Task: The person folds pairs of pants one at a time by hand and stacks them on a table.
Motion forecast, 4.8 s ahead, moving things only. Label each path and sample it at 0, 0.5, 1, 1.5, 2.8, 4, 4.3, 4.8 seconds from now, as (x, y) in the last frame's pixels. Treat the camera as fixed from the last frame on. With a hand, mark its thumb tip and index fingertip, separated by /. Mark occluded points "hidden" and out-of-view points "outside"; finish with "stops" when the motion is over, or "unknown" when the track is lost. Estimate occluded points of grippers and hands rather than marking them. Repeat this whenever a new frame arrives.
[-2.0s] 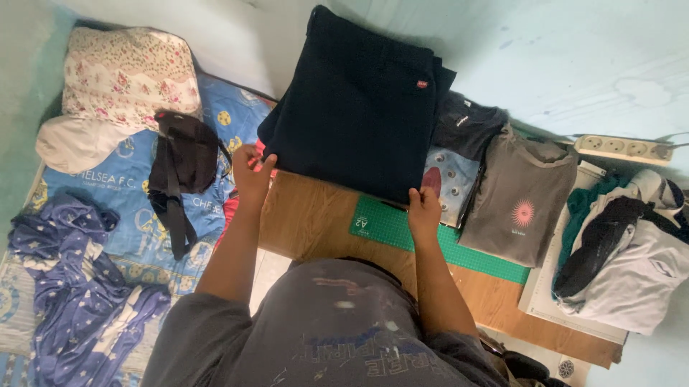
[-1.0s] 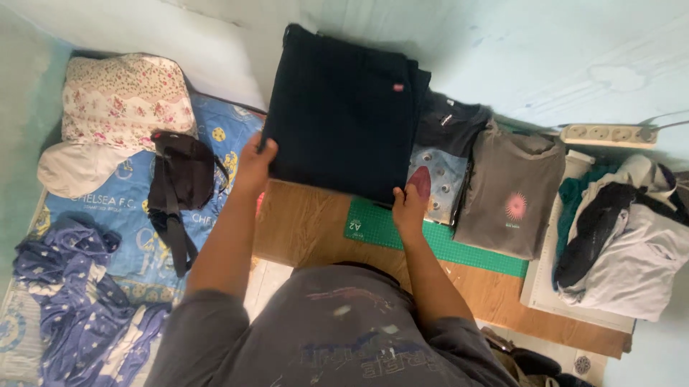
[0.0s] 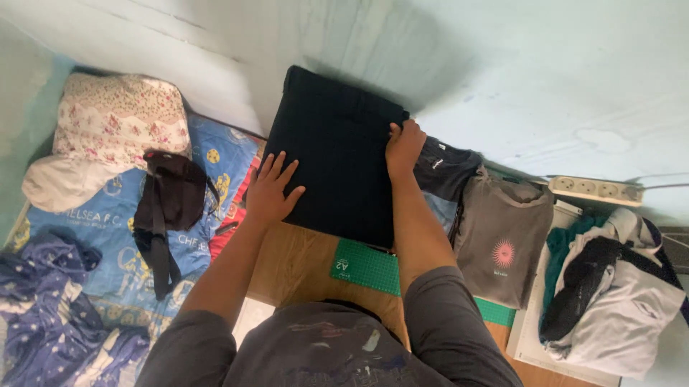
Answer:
folded dark navy pants: (336, 156) (334, 156) (334, 156) (334, 156) (334, 156) (337, 130) (332, 128) (337, 119)
left hand: (303, 188)/(295, 161) (335, 178)/(338, 149) (327, 128)/(321, 99) (316, 133)/(305, 99) (260, 224)/(269, 225) (255, 149)/(256, 144) (240, 175)/(272, 152) (261, 150)/(272, 151)
right hand: (394, 123)/(402, 125) (363, 147)/(373, 131) (370, 136)/(389, 114) (397, 144)/(420, 128) (383, 300)/(407, 284) (390, 207)/(358, 193) (381, 226)/(356, 220) (401, 213)/(369, 195)

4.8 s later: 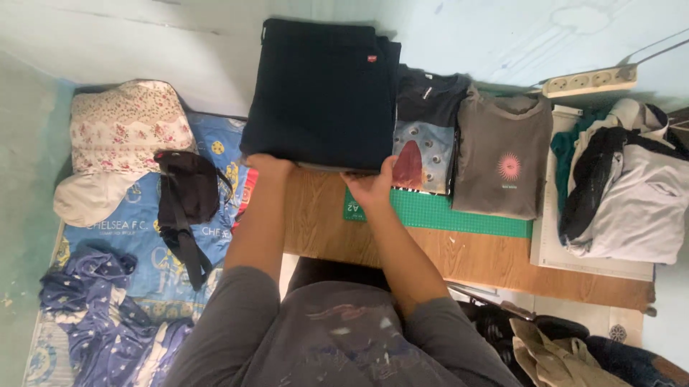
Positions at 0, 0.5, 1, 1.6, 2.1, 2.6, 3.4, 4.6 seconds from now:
folded dark navy pants: (322, 95) (337, 109) stops
beige khaki pants: (554, 360) (554, 360) (554, 360) (554, 360) (554, 360) (554, 360) outside outside
left hand: (256, 135)/(268, 136) (304, 190)/(298, 161) (323, 220)/(318, 199) (472, 335)/(474, 314) outside outside outside outside
right hand: (398, 156)/(366, 152) (390, 226)/(382, 218) (408, 260)/(399, 242) (513, 359)/(541, 338) outside outside outside outside

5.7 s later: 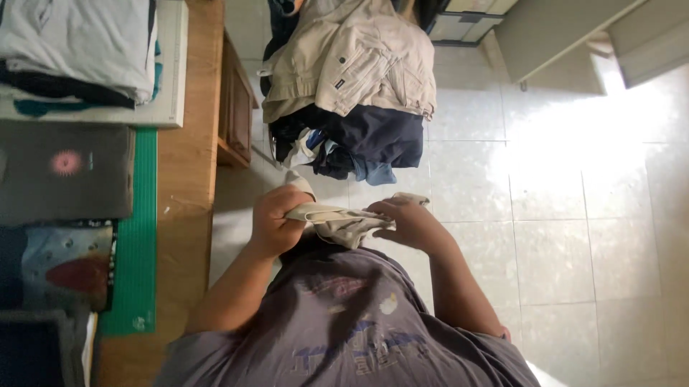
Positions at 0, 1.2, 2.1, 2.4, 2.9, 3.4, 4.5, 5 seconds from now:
beige khaki pants: (342, 224) (328, 243) (422, 291) (398, 273) (392, 267) (393, 231) (409, 202) (405, 193)
left hand: (311, 207)/(312, 204) (227, 276)/(227, 274) (200, 251)/(196, 189) (333, 169)/(341, 128) (409, 155)/(415, 132) (387, 148)/(373, 135) (361, 209)/(347, 196) (363, 225)/(350, 216)
right hand: (377, 235)/(369, 209) (425, 172)/(419, 167) (586, 94)/(590, 74) (409, 144)/(407, 142) (416, 150)/(421, 138) (405, 136)/(397, 120) (440, 173)/(433, 167) (465, 155)/(456, 159)

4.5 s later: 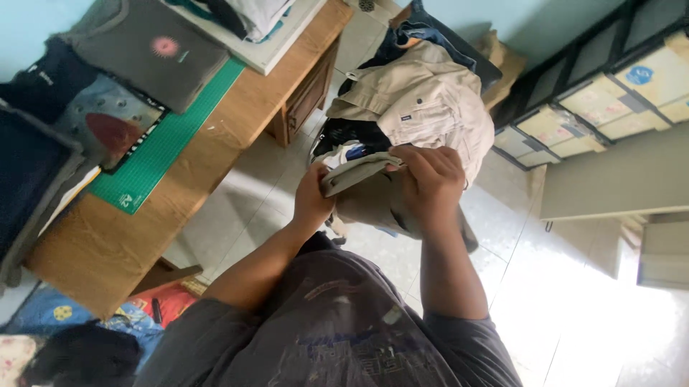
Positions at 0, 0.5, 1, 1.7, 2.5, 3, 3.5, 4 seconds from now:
beige khaki pants: (371, 191) (371, 180) (367, 178) (375, 171) (396, 181) (380, 187) (374, 194) (420, 209)
left hand: (334, 190)/(328, 170) (329, 206)/(322, 193) (334, 209)/(316, 189) (325, 225)/(305, 205) (336, 218)/(320, 206) (315, 220)/(308, 211) (326, 219)/(313, 204) (295, 222)/(294, 218)
right hand: (401, 164)/(396, 152) (421, 145)/(410, 140) (421, 139)/(420, 134) (454, 107)/(461, 108) (475, 123)/(480, 124) (449, 133)/(460, 131) (402, 177)/(411, 170) (543, 212)/(541, 193)

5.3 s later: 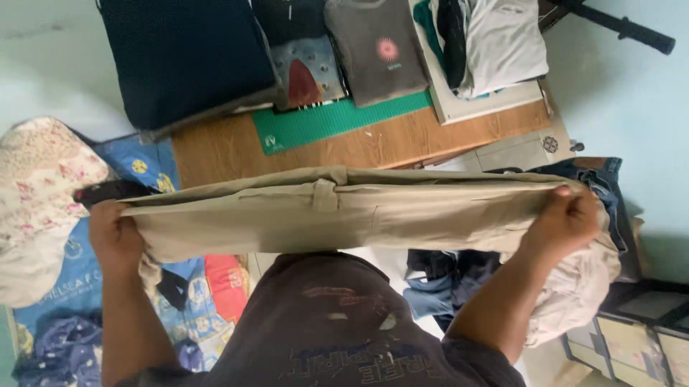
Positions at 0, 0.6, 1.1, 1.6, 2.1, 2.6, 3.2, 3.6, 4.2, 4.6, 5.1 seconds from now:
beige khaki pants: (344, 213) (338, 147) (305, 147) (301, 151) (306, 148) (314, 140) (311, 143) (295, 135) (332, 128) (323, 117) (324, 118)
left hand: (124, 216)/(129, 212) (189, 141)/(189, 135) (287, 187)/(276, 165) (278, 192)/(267, 173) (199, 201)/(187, 196) (182, 191)/(166, 186) (163, 186)/(159, 181) (157, 166)/(150, 156) (268, 141)/(264, 143) (278, 195)/(276, 195) (284, 151)/(273, 134)
right hand: (566, 186)/(558, 202) (489, 86)/(495, 85) (383, 120)/(383, 107) (363, 157)/(358, 141) (369, 154)/(366, 139) (370, 155)/(379, 139) (365, 157)/(378, 141) (363, 161)/(375, 143) (299, 156)/(297, 145) (242, 121)/(246, 104) (268, 133)/(263, 111)

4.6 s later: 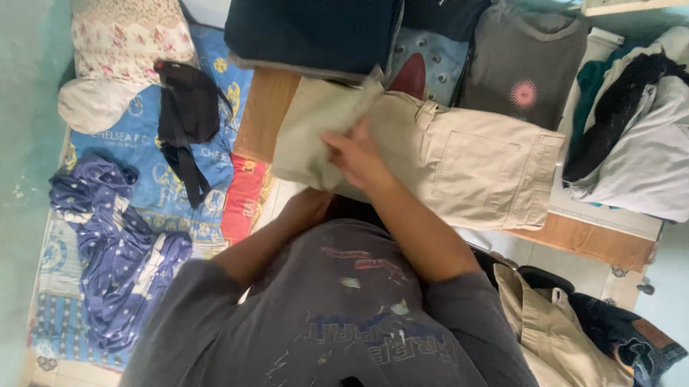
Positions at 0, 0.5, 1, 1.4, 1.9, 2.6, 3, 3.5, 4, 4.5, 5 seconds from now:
beige khaki pants: (415, 159) (415, 164) (428, 167) (433, 167) (438, 170) (434, 172) (436, 172) (433, 169) (456, 178) (533, 195) (526, 203)
left hand: (327, 201)/(326, 199) (356, 165)/(355, 141) (340, 187)/(340, 187) (323, 178)/(306, 155) (341, 186)/(347, 159) (341, 186)/(354, 165) (346, 179)/(335, 147) (325, 165)/(311, 145) (353, 186)/(347, 161) (527, 237)/(536, 222) (486, 255)/(500, 229)
right hand: (326, 136)/(341, 111) (346, 163)/(354, 130) (415, 180)/(428, 169) (421, 183)/(439, 176) (434, 192)/(452, 178) (436, 169)/(442, 165) (411, 180)/(421, 158) (408, 180)/(426, 158) (410, 187)/(430, 164) (521, 207)/(516, 197) (588, 210)/(594, 202)

